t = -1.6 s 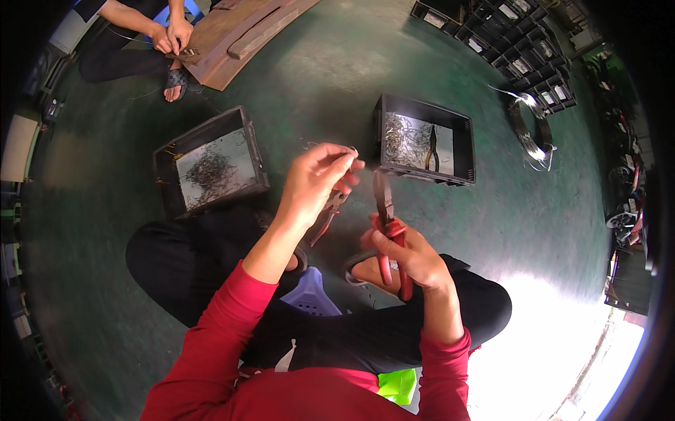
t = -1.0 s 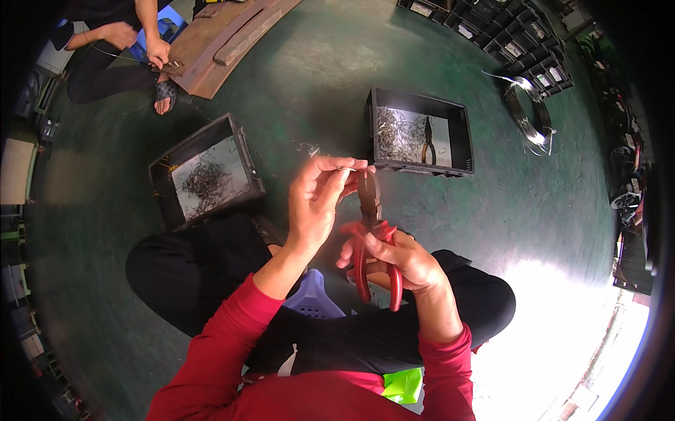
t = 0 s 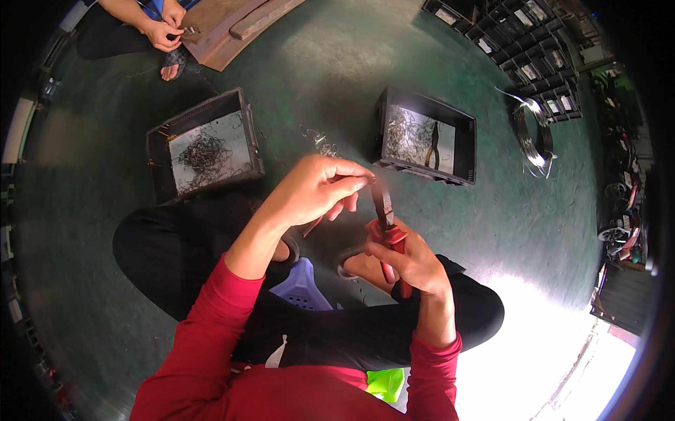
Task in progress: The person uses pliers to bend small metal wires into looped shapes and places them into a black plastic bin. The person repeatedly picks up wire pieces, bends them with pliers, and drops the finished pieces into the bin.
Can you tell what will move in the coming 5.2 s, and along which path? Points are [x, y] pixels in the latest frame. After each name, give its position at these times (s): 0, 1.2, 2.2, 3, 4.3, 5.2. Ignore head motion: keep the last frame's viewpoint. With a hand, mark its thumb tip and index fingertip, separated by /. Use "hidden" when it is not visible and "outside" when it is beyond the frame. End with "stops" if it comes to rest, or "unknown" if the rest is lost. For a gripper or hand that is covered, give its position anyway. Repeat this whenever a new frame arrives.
red-handled pliers: [389, 230] [389, 235] [397, 226] [400, 219] [396, 220] [402, 220]
small bent metal wire: [370, 179] [370, 184] [376, 187] [355, 146] [375, 175] [382, 177]
left hand: [361, 181]/[374, 182] [360, 185]/[375, 188] [366, 193]/[370, 192] [352, 148]/[363, 145] [362, 178]/[377, 177] [372, 183]/[384, 182]
right hand: [370, 248]/[369, 232] [370, 249]/[370, 239] [380, 230]/[390, 224] [384, 228]/[378, 222] [376, 235]/[386, 229] [384, 226]/[393, 220]

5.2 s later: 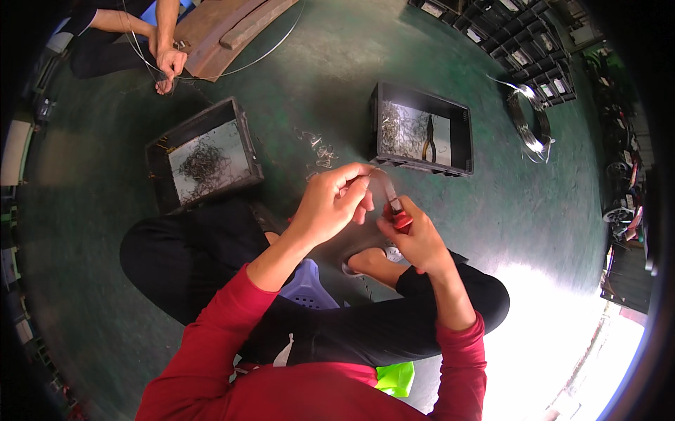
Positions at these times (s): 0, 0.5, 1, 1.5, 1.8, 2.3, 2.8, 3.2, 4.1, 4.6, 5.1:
red-handled pliers: [399, 214] [408, 213] [428, 205] [461, 204] [455, 214] [443, 209] [431, 207] [417, 209] [404, 212] [401, 217] [400, 217]
small bent metal wire: [374, 173] [374, 175] [369, 166] [405, 121] hidden hidden hidden hidden hidden hidden hidden
small bent metal wire: hidden hidden hidden hidden [308, 138] [314, 126] [375, 126] [372, 141] [367, 162] [378, 167] [378, 170]
left hand: [365, 179]/[378, 177] [370, 168]/[377, 174] [366, 164]/[369, 165] [407, 123]/[402, 117] [306, 136]/[306, 134] [310, 128]/[309, 128] [371, 128]/[377, 126] [368, 146]/[370, 143] [369, 158]/[373, 159] [372, 167]/[381, 163] [370, 169]/[380, 167]
right hand: [382, 221]/[391, 215] [394, 224]/[402, 209] [416, 216]/[430, 197] [444, 211]/[455, 195] [440, 216]/[448, 197] [430, 214]/[437, 191] [420, 218]/[429, 197] [401, 222]/[408, 203] [389, 225]/[392, 207] [385, 231]/[388, 212] [385, 239]/[390, 217]

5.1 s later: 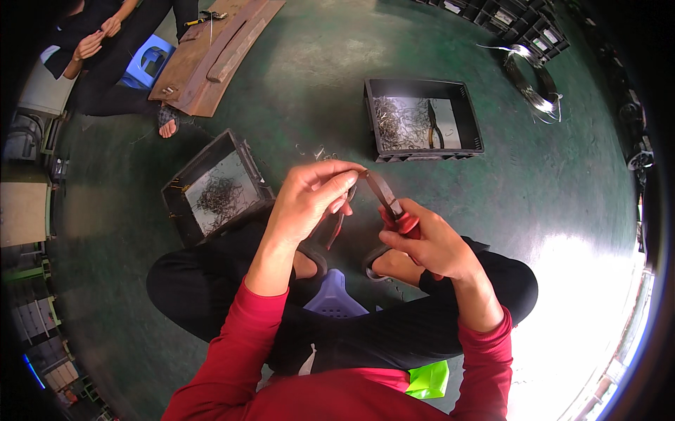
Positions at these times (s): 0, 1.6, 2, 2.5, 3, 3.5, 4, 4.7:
red-handled pliers: [400, 217] [415, 220] [413, 206] [379, 227] [381, 228] [401, 209] [397, 211] [407, 208]
small bent metal wire: [361, 175] [383, 191] [377, 172] [336, 155] [352, 165] [360, 168] [359, 163] [369, 171]
left hand: [351, 176]/[364, 170] [369, 202]/[386, 186] [365, 182]/[383, 169] [340, 156]/[353, 148] [347, 164]/[359, 148] [342, 170]/[353, 168] [345, 170]/[349, 168] [357, 184]/[372, 171]
right hand: [385, 242]/[390, 218] [402, 216]/[411, 206] [400, 210]/[407, 196] [363, 243]/[356, 241] [364, 243]/[354, 246] [387, 217]/[401, 208] [378, 225]/[390, 213] [391, 213]/[405, 206]

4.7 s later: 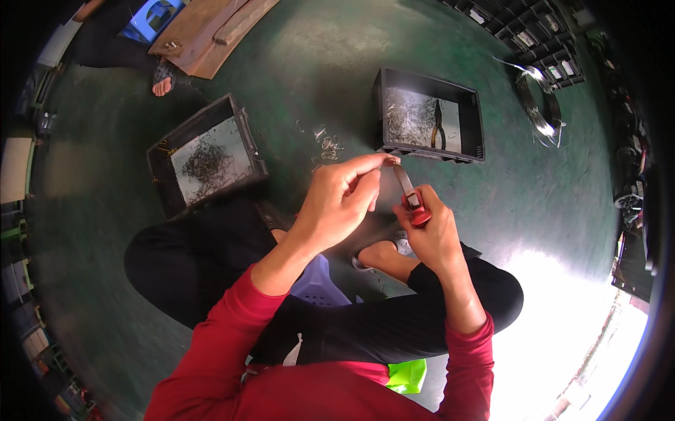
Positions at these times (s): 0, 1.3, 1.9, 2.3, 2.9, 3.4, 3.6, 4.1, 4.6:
red-handled pliers: [415, 205] [426, 201] [442, 192] [468, 197] [472, 206] [462, 203] [459, 203] [452, 202] [432, 205]
small bent metal wire: hidden hidden hidden hidden [295, 127] [296, 128] [304, 130] [372, 111] [380, 150]
left hand: [375, 174]/[392, 163] [380, 160]/[383, 159] [376, 162]/[375, 162] [381, 157]/[381, 157] [304, 140]/[302, 138] [298, 132]/[292, 130] [303, 133]/[297, 131] [365, 115]/[365, 117] [373, 154]/[383, 155]
right hand: [397, 208]/[412, 203] [416, 212]/[432, 192] [426, 202]/[445, 179] [451, 201]/[466, 181] [451, 204]/[466, 183] [442, 207]/[455, 178] [438, 208]/[453, 179] [432, 207]/[443, 195] [413, 215]/[419, 213]

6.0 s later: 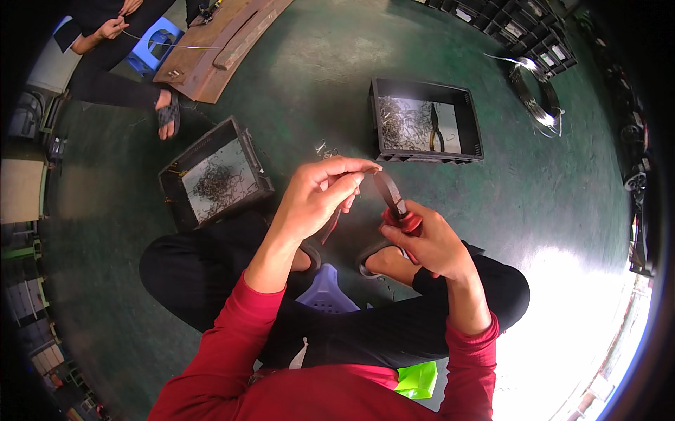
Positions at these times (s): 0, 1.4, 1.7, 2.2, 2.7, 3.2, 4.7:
red-handled pliers: [403, 216] [410, 213] [411, 213] [411, 211] [407, 209] [387, 222] [399, 209]
small bent metal wire: [370, 172] [377, 177] [378, 179] [379, 178] [358, 165] [343, 148] [359, 166]
left hand: [358, 177]/[376, 169] [362, 187]/[380, 178] [365, 188]/[381, 178] [367, 187]/[381, 174] [359, 168]/[370, 162] [346, 157]/[355, 151] [346, 160]/[359, 157]
right hand: [386, 233]/[391, 223] [388, 222]/[403, 216] [389, 218]/[405, 212] [391, 211]/[407, 203] [391, 221]/[395, 214] [370, 233]/[359, 236] [382, 217]/[395, 207]

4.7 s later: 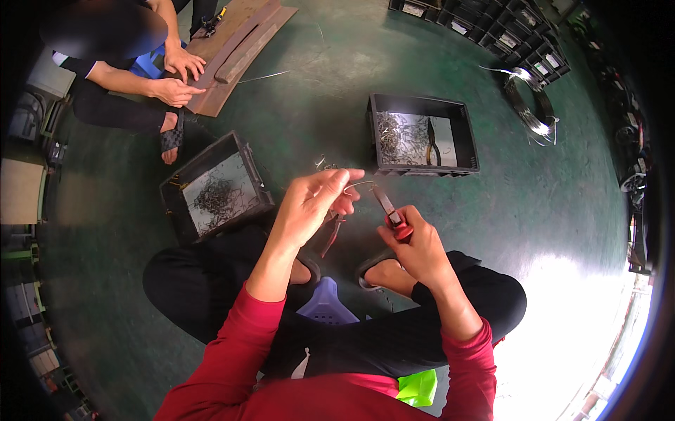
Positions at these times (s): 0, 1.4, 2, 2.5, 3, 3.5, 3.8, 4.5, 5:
red-handled pliers: [398, 223] [399, 221] [402, 217] [397, 226] [396, 220] [393, 224] [387, 226] [388, 221] [381, 228]
small bent metal wire: [360, 183] [369, 190] [378, 185] [361, 175] [370, 185] [368, 178] [366, 173] [350, 172] [357, 180]
left hand: [347, 178]/[360, 174] [363, 199]/[377, 188] [372, 197]/[382, 183] [351, 179]/[367, 186] [358, 194]/[368, 192] [362, 188]/[362, 180] [360, 185]/[361, 182] [339, 175]/[343, 169] [348, 183]/[355, 177]
right hand: [381, 232]/[394, 221] [383, 226]/[398, 221] [385, 222]/[401, 217] [380, 234]/[378, 231] [382, 231]/[393, 220] [375, 232]/[385, 228] [372, 242]/[378, 231] [373, 243]/[376, 226] [369, 248]/[369, 233]

